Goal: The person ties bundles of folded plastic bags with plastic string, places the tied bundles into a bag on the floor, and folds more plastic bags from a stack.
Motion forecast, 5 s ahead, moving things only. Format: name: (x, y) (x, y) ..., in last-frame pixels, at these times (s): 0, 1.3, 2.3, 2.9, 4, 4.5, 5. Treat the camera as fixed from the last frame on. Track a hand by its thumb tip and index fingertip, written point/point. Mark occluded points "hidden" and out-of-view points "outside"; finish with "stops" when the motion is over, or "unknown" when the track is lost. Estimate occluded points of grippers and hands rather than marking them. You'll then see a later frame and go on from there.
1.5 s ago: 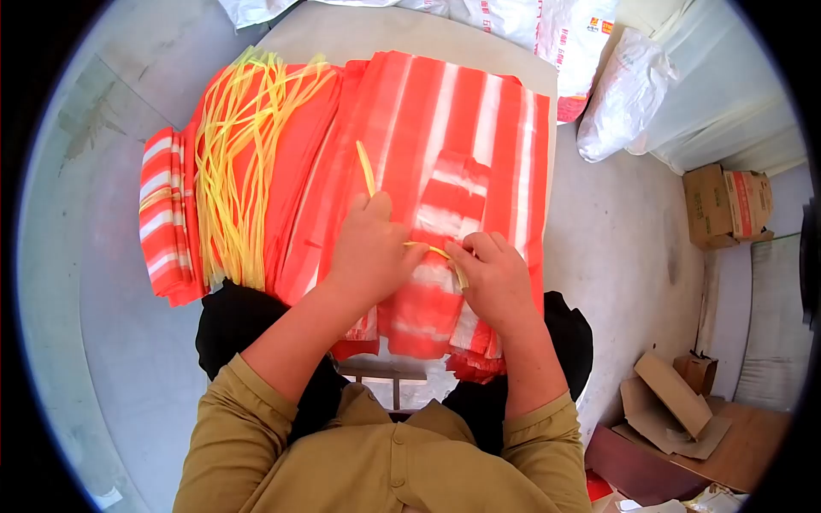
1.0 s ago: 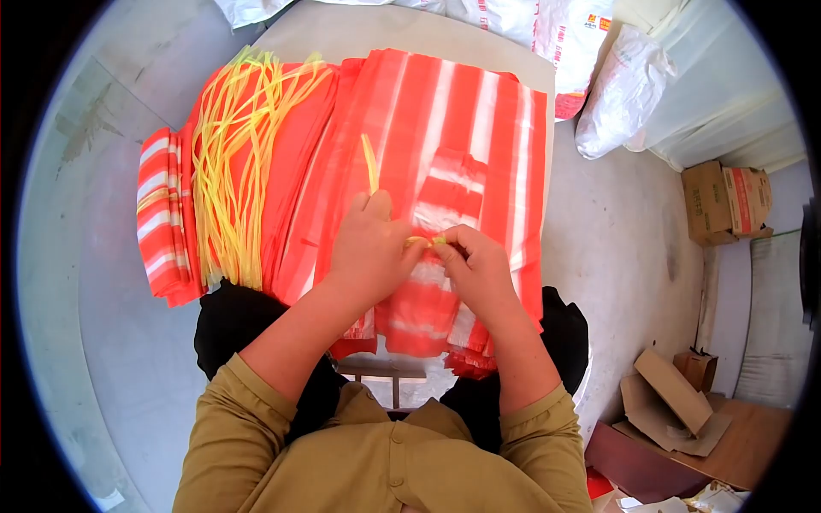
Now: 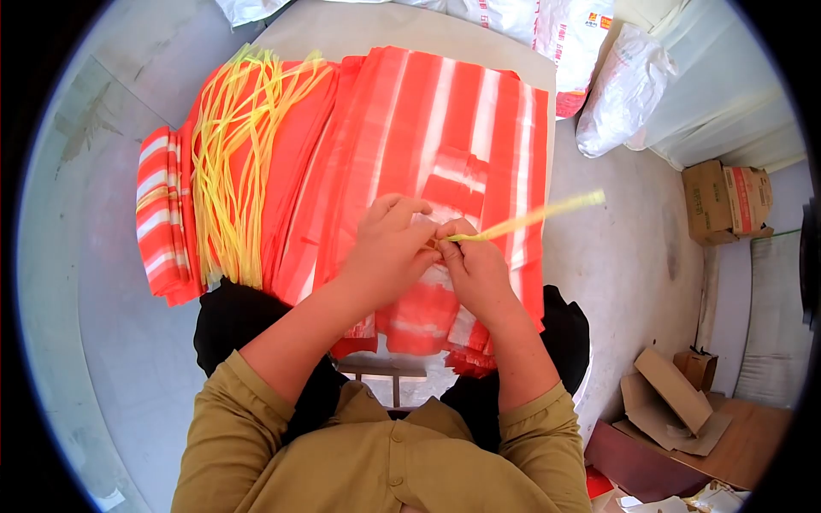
yellow plastic string: (457, 237) (444, 234) (438, 245) (436, 248) (421, 226) (445, 236) (454, 225)
left hand: (431, 250)/(439, 226) (431, 249)/(425, 243) (428, 245)/(424, 240) (405, 235)/(405, 231) (411, 231)/(424, 231) (434, 271)/(413, 240) (440, 278)/(422, 247)
right hand: (441, 241)/(439, 234) (446, 246)/(434, 225) (448, 256)/(452, 225) (463, 273)/(466, 258) (464, 260)/(457, 233) (471, 237)/(499, 188) (482, 242)/(497, 201)

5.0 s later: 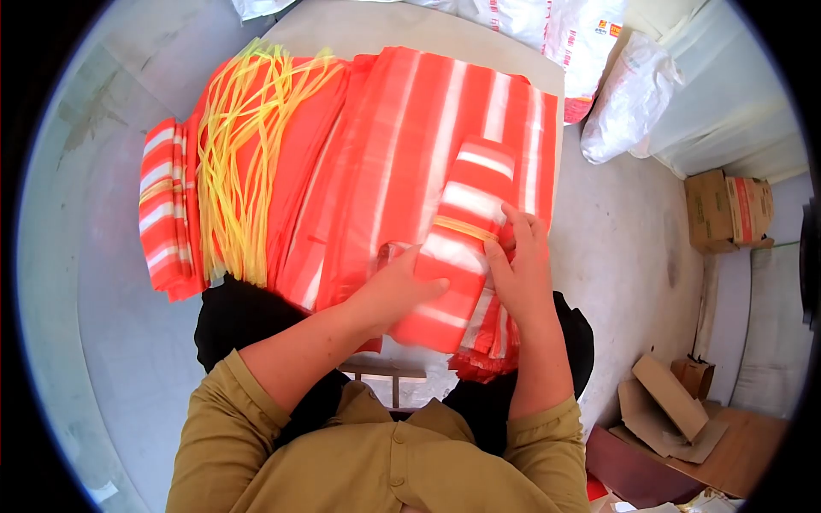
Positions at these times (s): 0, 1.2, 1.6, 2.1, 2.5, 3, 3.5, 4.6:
folded bundle of red-and-white striped plastic bags: (459, 244) (456, 247) (461, 250) (461, 273) (517, 295) (604, 400) (560, 404) (537, 385)
yellow plastic string: (463, 228) (451, 230) (466, 231) (465, 254) (521, 269) (608, 387) (559, 396) (532, 387)
left hand: (449, 281)/(429, 249) (443, 291)/(426, 253) (445, 287)/(438, 255) (465, 337)/(445, 264) (457, 401)/(478, 356) (405, 408)/(427, 390) (386, 397)/(398, 376) (387, 385)/(390, 364)
right hand: (491, 246)/(507, 205) (476, 231)/(478, 199) (507, 242)/(517, 206) (476, 293)/(488, 251) (513, 323)/(545, 274) (593, 411)/(614, 391) (549, 415)/(564, 397) (522, 404)/(534, 391)

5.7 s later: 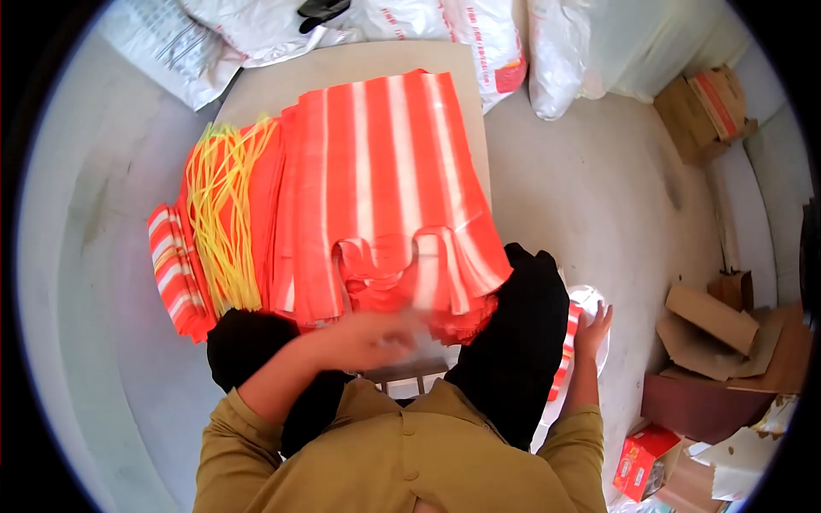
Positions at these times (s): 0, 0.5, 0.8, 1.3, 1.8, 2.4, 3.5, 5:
red-and-white striped plastic bags: (382, 173) (384, 173) (381, 170) (388, 159) (387, 157) (388, 147) (376, 177) (381, 162)
left hand: (399, 353)/(424, 329) (325, 252)/(331, 220) (315, 252)/(317, 218) (362, 252)/(359, 223) (330, 213)/(332, 198) (284, 202)/(291, 192) (285, 288)/(277, 238) (355, 264)/(352, 254)
right hand: (582, 315)/(600, 300) (426, 258)/(414, 246) (412, 245)/(402, 238) (408, 228)/(400, 222) (383, 220)/(377, 205) (384, 197)/(383, 192) (367, 272)/(358, 263) (367, 222)/(365, 205)

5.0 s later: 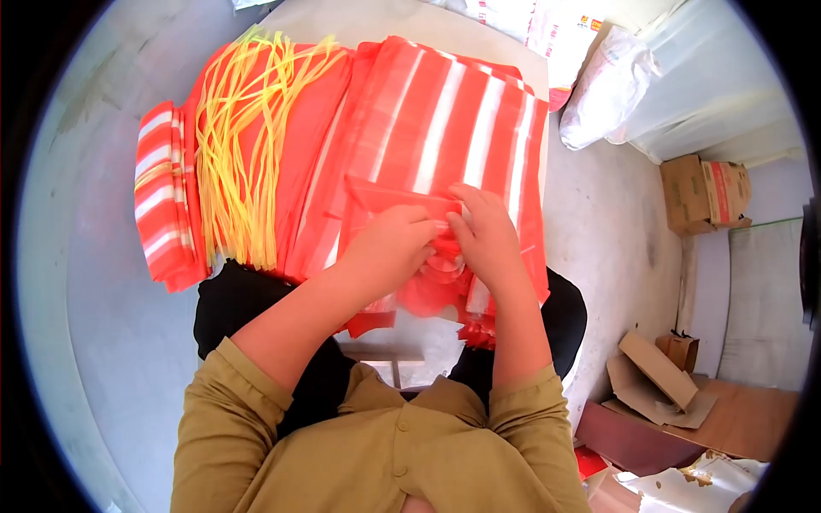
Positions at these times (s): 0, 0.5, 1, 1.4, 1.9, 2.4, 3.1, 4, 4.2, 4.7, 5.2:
red-and-white striped plastic bags: (446, 141) (454, 148) (457, 147) (453, 152) (454, 156) (450, 156) (446, 139) stops
left hand: (428, 252)/(429, 239) (423, 220)/(418, 215) (420, 216)/(415, 212) (423, 216)/(414, 215) (425, 239)/(420, 235) (422, 244)/(428, 229) (418, 256)/(424, 243) (420, 258)/(421, 247) (424, 251)/(425, 241) (430, 216)/(425, 209) (426, 225)/(436, 205)
right hand: (455, 211)/(456, 190) (549, 215)/(544, 203) (560, 217)/(550, 202) (554, 254)/(537, 230) (547, 282)/(523, 268) (532, 303)/(519, 270) (467, 215)/(458, 211) (448, 214)/(447, 203) (442, 219)/(445, 200) (457, 207)/(455, 194) (460, 246)/(448, 217)

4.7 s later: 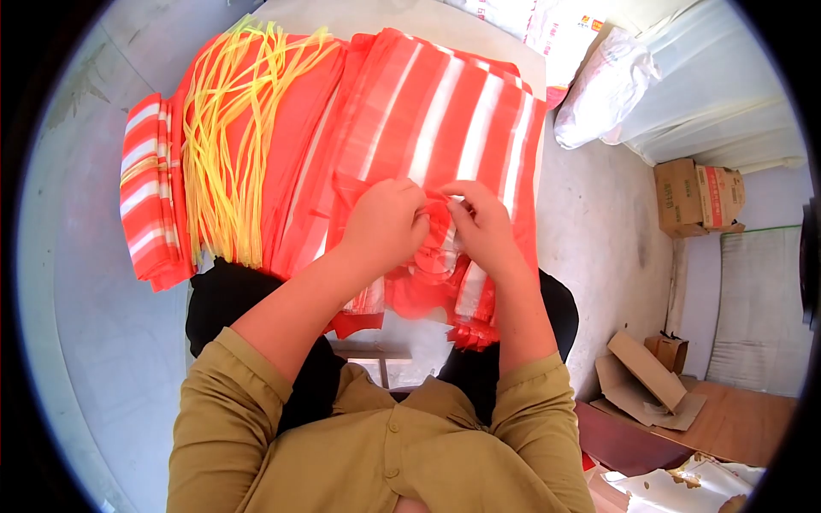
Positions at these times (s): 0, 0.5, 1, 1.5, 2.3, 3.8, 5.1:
red-and-white striped plastic bags: (439, 135) (443, 136) (446, 134) (427, 173) (428, 175) (435, 187) (434, 213)
left hand: (420, 216)/(416, 209) (417, 225)/(427, 204) (396, 214)/(413, 196) (366, 213)/(359, 190) (359, 191)/(354, 179) (354, 182)/(356, 153) (351, 216)/(353, 199)
right hand: (449, 207)/(448, 193) (452, 247)/(440, 218) (461, 231)/(443, 205) (466, 212)/(466, 218) (468, 208)/(472, 193) (494, 204)/(497, 204) (516, 244)/(507, 224)

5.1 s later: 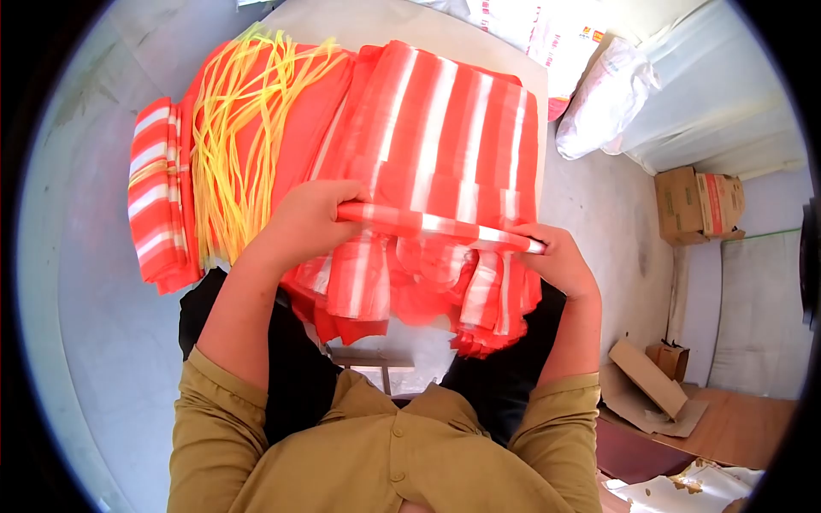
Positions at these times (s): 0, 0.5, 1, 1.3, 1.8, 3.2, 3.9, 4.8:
red-and-white striped plastic bags: (440, 223) (440, 208) (436, 205) (436, 204) (425, 205) (415, 210) stops
left hand: (360, 225)/(362, 208) (353, 182)/(352, 179) (342, 178)/(329, 172) (388, 212)/(410, 177) (389, 218)/(409, 187) (393, 280)/(424, 229) (410, 278)/(430, 228) (261, 187)/(246, 187)
right hand: (519, 253)/(510, 233) (530, 217)/(527, 216) (523, 204)/(528, 197) (491, 229)/(482, 197) (499, 225)/(482, 201) (421, 155)/(440, 109) (433, 210)/(469, 178) (415, 215)/(462, 175)

